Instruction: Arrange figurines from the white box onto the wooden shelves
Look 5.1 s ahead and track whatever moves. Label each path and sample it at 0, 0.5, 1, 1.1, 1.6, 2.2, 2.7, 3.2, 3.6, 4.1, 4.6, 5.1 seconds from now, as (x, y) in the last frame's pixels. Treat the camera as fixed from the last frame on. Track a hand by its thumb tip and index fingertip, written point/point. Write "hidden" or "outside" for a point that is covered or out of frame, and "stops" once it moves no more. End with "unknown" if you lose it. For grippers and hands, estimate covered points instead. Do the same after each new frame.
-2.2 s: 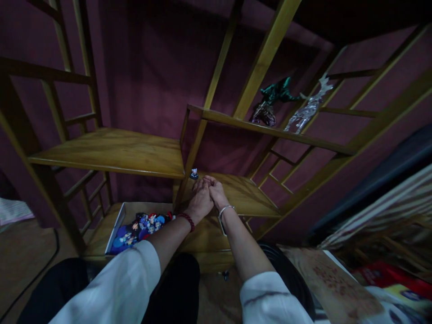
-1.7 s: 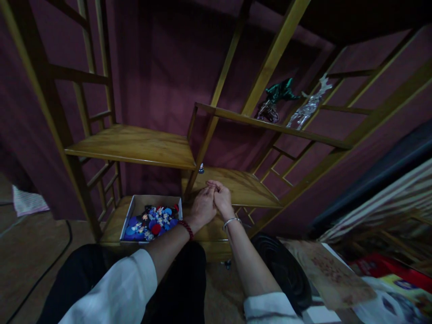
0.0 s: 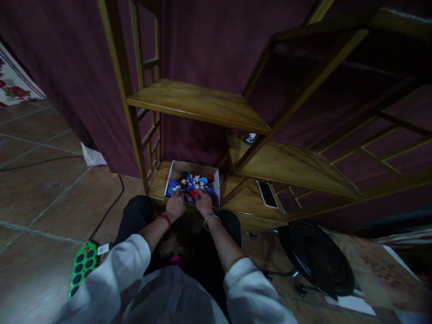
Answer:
left hand: (183, 199)/(186, 195) (186, 199)/(185, 196) (188, 198)/(184, 195) (187, 199)/(184, 197) (186, 197)/(185, 192) (184, 194)/(183, 188) (180, 197)/(184, 190) (183, 198)/(187, 195) (184, 198)/(191, 196) (184, 197)/(190, 197) (184, 197)/(190, 197) (187, 198)/(195, 195)
right hand: (198, 196)/(193, 190) (196, 197)/(193, 192) (193, 200)/(190, 196) (193, 200)/(190, 196) (192, 196)/(188, 193) (198, 199)/(196, 198) (197, 199)/(194, 196) (201, 196)/(199, 193) (202, 199)/(198, 197) (197, 201)/(197, 199) (198, 200)/(198, 197) (200, 198)/(198, 195)

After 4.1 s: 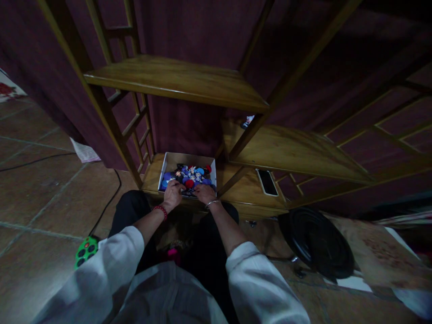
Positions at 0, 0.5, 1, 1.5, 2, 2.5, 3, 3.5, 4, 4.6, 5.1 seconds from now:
left hand: (178, 190)/(185, 189) (178, 190)/(185, 189) (181, 191)/(190, 187) (188, 190)/(192, 183) (188, 190)/(189, 188) (186, 185)/(186, 185) stops
right hand: (193, 193)/(193, 192) (193, 192)/(194, 189) (195, 190)/(193, 187) (195, 187)/(194, 182) (191, 186)/(191, 181) (195, 186)/(193, 183) (193, 179)/(190, 176) (198, 179)/(196, 176) (200, 189)/(197, 185) (197, 189)/(194, 184) (197, 184)/(197, 184)

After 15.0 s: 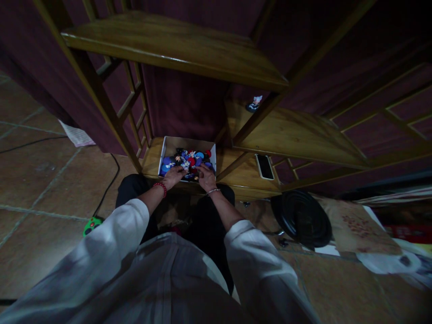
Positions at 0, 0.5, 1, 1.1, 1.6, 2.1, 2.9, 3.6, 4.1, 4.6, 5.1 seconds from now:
purple-haired figurine: (199, 163) (200, 167) (199, 167) (199, 168) (193, 173) (193, 173) (192, 172) (190, 172) hidden hidden hidden
right hand: (202, 174)/(196, 167) (204, 175)/(198, 172) (201, 170)/(203, 165) (200, 171)/(202, 165) (203, 173)/(198, 171) (203, 175)/(198, 173) (197, 173)/(195, 169) (192, 171)/(192, 167) (192, 170)/(189, 165) (190, 167)/(189, 161) (198, 169)/(193, 165)

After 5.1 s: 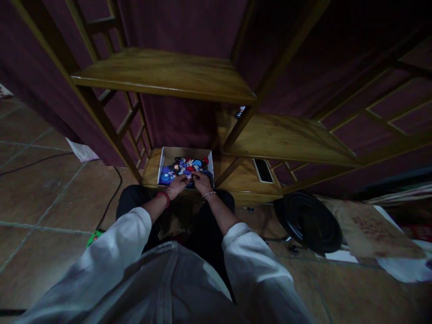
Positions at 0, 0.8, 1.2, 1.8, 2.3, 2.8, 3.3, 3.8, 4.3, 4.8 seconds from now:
right hand: (195, 177)/(190, 173) (200, 180)/(199, 178) (199, 179)/(196, 178) (201, 179)/(198, 178) (200, 183)/(197, 182) (195, 182)/(193, 178) stops

